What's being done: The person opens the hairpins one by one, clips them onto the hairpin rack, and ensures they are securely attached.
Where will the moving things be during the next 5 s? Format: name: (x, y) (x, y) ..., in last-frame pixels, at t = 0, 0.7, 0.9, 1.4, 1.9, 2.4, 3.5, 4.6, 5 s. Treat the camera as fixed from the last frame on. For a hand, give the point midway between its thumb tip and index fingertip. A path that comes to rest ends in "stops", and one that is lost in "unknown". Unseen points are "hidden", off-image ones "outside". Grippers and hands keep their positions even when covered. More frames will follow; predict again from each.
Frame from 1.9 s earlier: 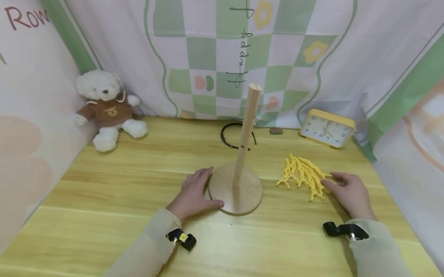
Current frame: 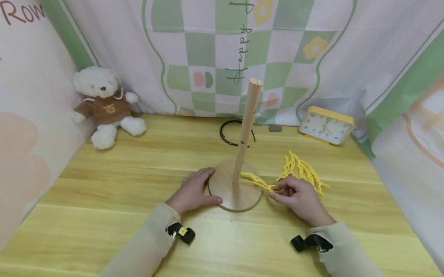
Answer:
yellow hair clip: (259, 182) (254, 183) (254, 183) (247, 182) (245, 182) (239, 183) stops
right hand: (281, 191) (275, 192) (275, 189) (269, 187) (268, 187) (260, 187) (294, 180) (334, 179) (337, 182)

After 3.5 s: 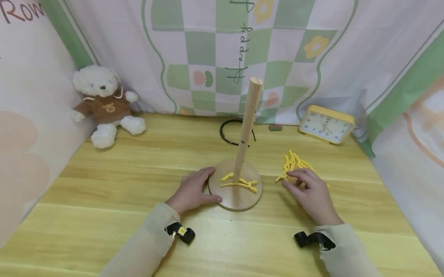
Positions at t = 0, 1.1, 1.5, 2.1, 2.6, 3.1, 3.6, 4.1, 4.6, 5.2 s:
yellow hair clip: hidden (314, 169) (320, 171) (303, 168) (280, 171) (258, 181) (253, 180) (245, 178) (239, 178) (240, 178)
right hand: (294, 179) (334, 178) (337, 181) (319, 177) (299, 183) (279, 191) (273, 187) (267, 185) (260, 182) (261, 182)

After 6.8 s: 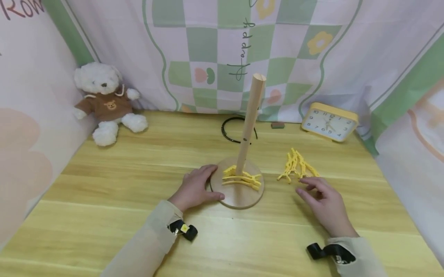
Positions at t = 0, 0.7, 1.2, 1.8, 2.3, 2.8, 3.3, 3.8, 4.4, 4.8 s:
yellow hair clip: (311, 170) (324, 178) (326, 180) (326, 171) (298, 171) (270, 174) (260, 172) (251, 170) (245, 170) (243, 169)
right hand: (308, 186) (341, 184) (347, 188) (347, 181) (321, 182) (294, 184) (281, 180) (273, 178) (268, 176) (266, 174)

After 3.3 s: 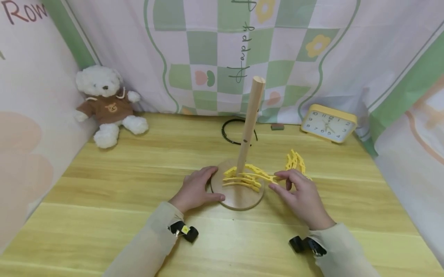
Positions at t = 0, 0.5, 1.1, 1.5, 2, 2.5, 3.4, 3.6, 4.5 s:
yellow hair clip: (260, 173) (251, 172) (246, 171) stops
right hand: (281, 181) (273, 179) (268, 177) (266, 176) (269, 173) (293, 173) (322, 175) (321, 174) (326, 168)

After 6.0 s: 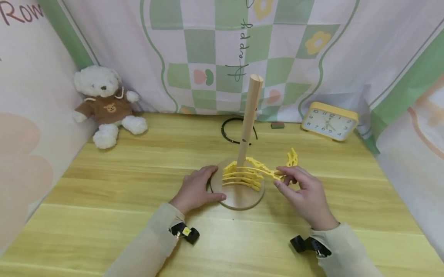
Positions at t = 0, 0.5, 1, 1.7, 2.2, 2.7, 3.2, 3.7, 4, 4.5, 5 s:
yellow hair clip: (263, 167) (256, 165) (250, 163) (244, 164) stops
yellow hair clip: (295, 157) (295, 157) (295, 157) (295, 157) (295, 157) (295, 157) (293, 161) (300, 162) (300, 163) (306, 157) (289, 156)
right hand: (285, 176) (279, 174) (274, 171) (270, 169) (280, 168) (292, 171) (301, 172) (318, 171) (319, 172) (329, 166) (315, 167)

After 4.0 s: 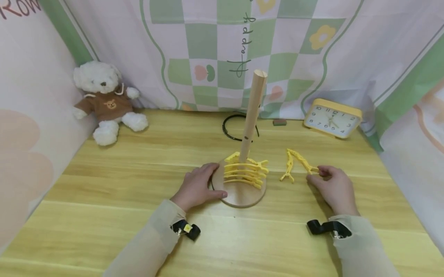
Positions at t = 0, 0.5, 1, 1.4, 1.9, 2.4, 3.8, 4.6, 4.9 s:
yellow hair clip: (303, 161) (309, 155) (292, 154) (276, 158) (269, 157) (260, 156) (249, 155) stops
right hand: (322, 170) (332, 164) (317, 165) (303, 169) (296, 167) (287, 165) (289, 152) (304, 172) (315, 173)

